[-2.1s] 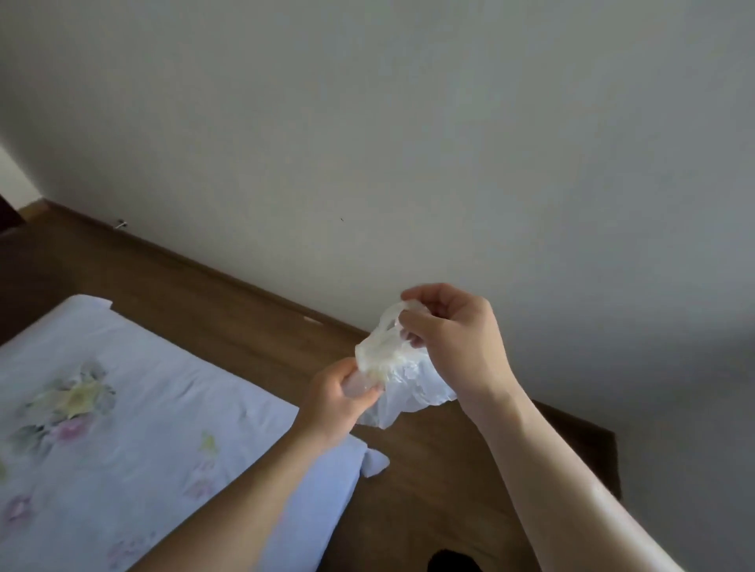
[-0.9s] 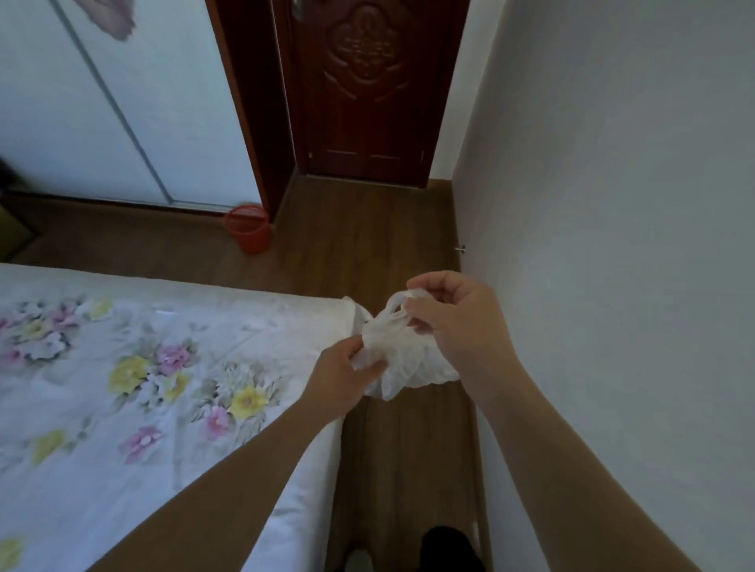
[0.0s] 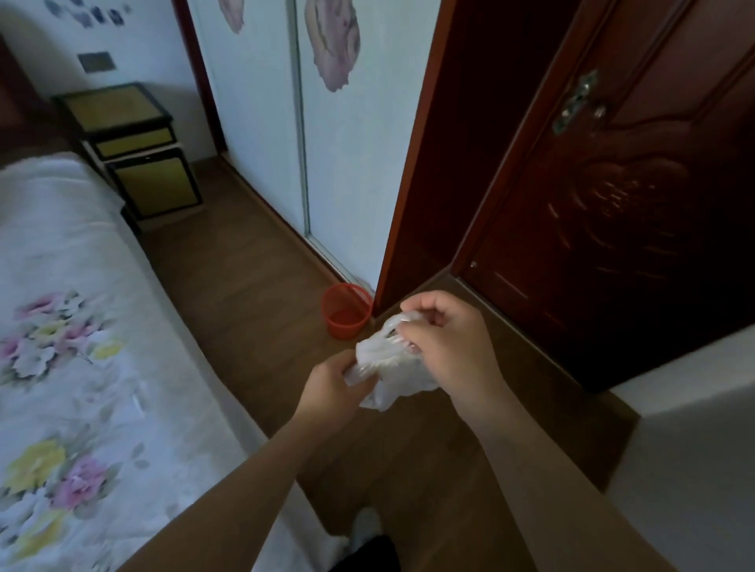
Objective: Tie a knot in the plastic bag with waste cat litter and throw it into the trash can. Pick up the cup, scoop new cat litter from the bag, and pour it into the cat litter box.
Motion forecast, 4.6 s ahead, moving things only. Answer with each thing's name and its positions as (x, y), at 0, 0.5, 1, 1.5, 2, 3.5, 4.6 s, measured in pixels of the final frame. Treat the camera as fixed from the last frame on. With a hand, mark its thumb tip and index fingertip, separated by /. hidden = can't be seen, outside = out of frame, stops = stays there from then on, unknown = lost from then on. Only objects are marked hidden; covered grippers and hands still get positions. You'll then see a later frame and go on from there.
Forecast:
white plastic waste bag: (390, 363) (360, 263) (351, 277) (352, 304) (343, 306) (343, 306) hidden
left hand: (375, 375)/(373, 371) (357, 242)/(355, 239) (342, 256)/(342, 254) (341, 285)/(337, 283) (327, 243)/(315, 244) (411, 305)/(377, 331) outside
right hand: (400, 322)/(399, 304) (364, 192)/(364, 185) (352, 230)/(348, 225) (354, 272)/(353, 270) (344, 243)/(343, 241) (387, 243)/(349, 242) outside

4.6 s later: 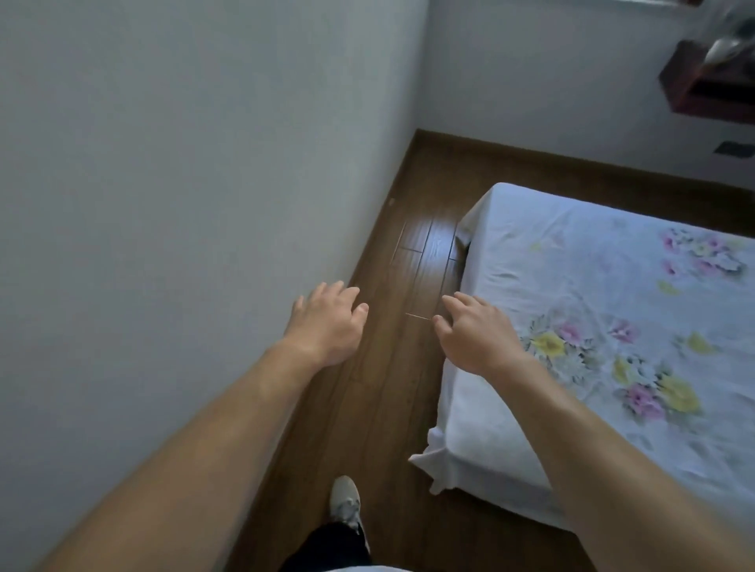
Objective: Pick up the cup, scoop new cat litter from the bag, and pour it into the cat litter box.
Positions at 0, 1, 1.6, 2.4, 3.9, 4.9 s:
left hand: (362, 304)/(354, 288) (428, 68)/(425, 73) (472, 24)/(470, 27) outside/(587, 5) (732, 17)/(728, 15) (723, 51)/(729, 42)
right hand: (439, 315)/(447, 322) (466, 79)/(470, 88) (506, 29)/(511, 35) (608, 10)/(618, 20) outside (746, 47)/(740, 47)

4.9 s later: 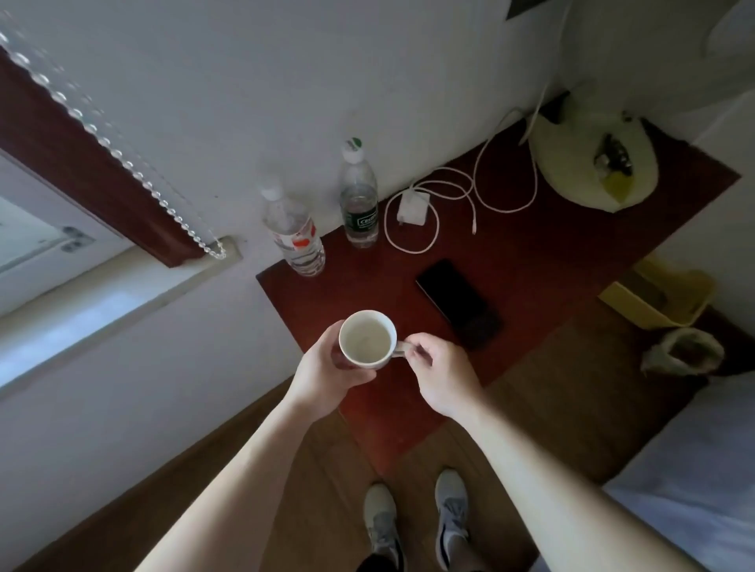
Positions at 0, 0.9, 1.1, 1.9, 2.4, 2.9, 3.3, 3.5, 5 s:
white ceramic cup: (368, 340) outside outside outside outside (705, 338) (696, 348) (700, 348) (692, 354)
left hand: (372, 380)/(361, 326) outside outside outside outside (697, 345)/(711, 328) (684, 350)/(703, 336) (672, 350)/(685, 340) (663, 347)/(677, 337)
right hand: (410, 348)/(399, 353) outside outside outside outside (714, 355)/(714, 352) (703, 362)/(704, 361) (712, 360)/(714, 360) (681, 362)/(685, 357)

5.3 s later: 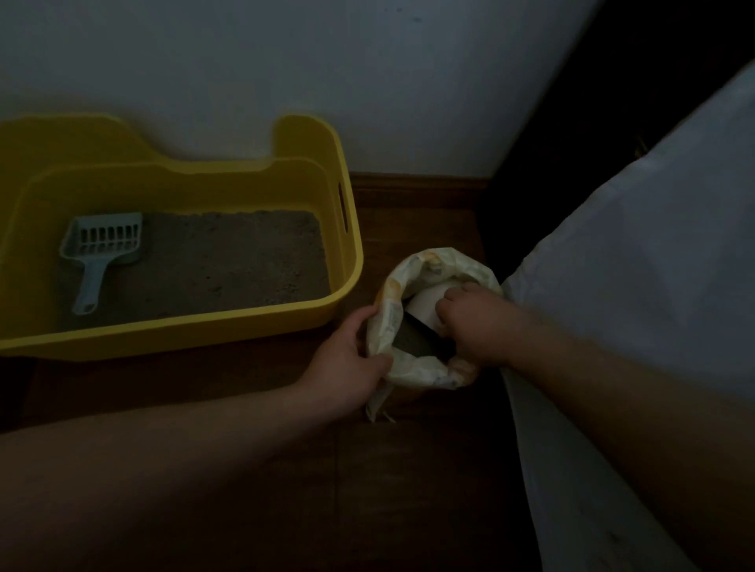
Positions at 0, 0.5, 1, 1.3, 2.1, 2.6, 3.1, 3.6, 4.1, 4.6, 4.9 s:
white ceramic cup: (429, 307) (420, 320) (419, 327) (418, 336) (399, 344) (403, 341) (411, 339) (416, 336) (417, 335) (418, 330) (409, 297)
left hand: (390, 356)/(379, 299) (387, 364)/(376, 300) (394, 354)/(391, 291) (401, 349)/(398, 286) (382, 350)/(380, 298) (364, 341)/(364, 300) (349, 340)/(352, 316) (348, 334)/(346, 313) (368, 361)/(362, 312) (394, 373)/(407, 287) (375, 340)/(388, 254)
right hand: (442, 340)/(439, 320) (432, 338)/(441, 336) (428, 344)/(440, 349) (429, 339)/(428, 347) (427, 335)/(420, 341) (446, 331)/(439, 341) (457, 334)/(454, 347) (471, 339)/(462, 346) (469, 336)/(466, 347) (480, 333)/(472, 340) (476, 302)/(463, 308)

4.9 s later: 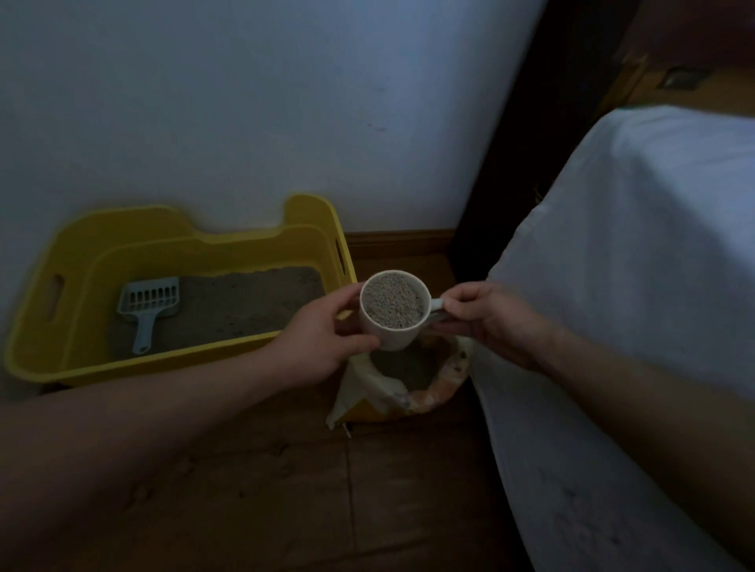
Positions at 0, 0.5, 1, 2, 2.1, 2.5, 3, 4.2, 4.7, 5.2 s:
white ceramic cup: (394, 308) (295, 263) (235, 258) (234, 291) (232, 292) (223, 284) (223, 280) (252, 254) (254, 116) hidden
left hand: (372, 340)/(377, 279) (276, 301)/(276, 236) (217, 287)/(212, 233) (213, 281)/(207, 271) (210, 280)/(205, 272) (197, 268)/(202, 261) (191, 263)/(210, 271) (254, 297)/(234, 231) (264, 179)/(224, 77) unknown
right hand: (443, 308)/(433, 311) (350, 265)/(337, 263) (293, 258)/(270, 247) (280, 288)/(275, 267) (278, 288)/(272, 268) (271, 280)/(268, 267) (270, 268)/(261, 276) (298, 257)/(292, 245) (321, 115)/(319, 98) unknown

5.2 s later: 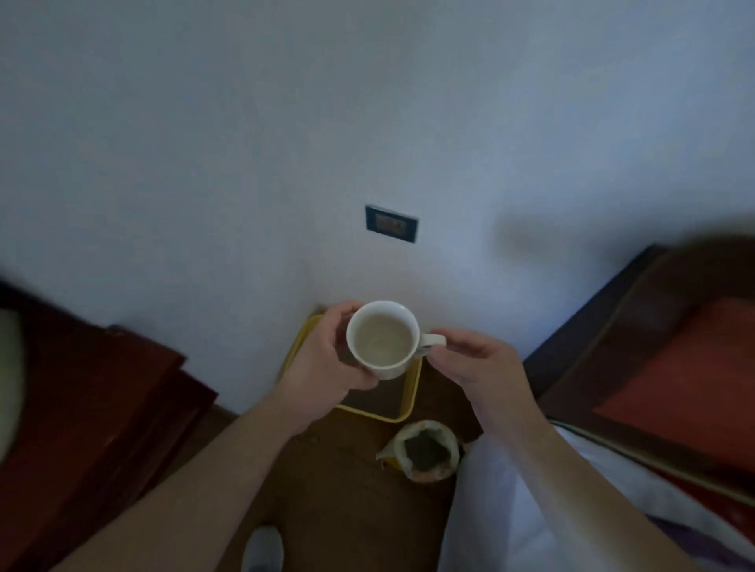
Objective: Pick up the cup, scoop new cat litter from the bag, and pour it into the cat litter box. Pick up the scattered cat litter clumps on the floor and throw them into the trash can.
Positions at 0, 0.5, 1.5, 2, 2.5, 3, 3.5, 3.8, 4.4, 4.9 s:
white ceramic cup: (383, 339) outside hidden hidden hidden hidden hidden hidden hidden hidden
left hand: (380, 381)/(369, 311) outside unknown
right hand: (432, 350)/(424, 335) outside unknown

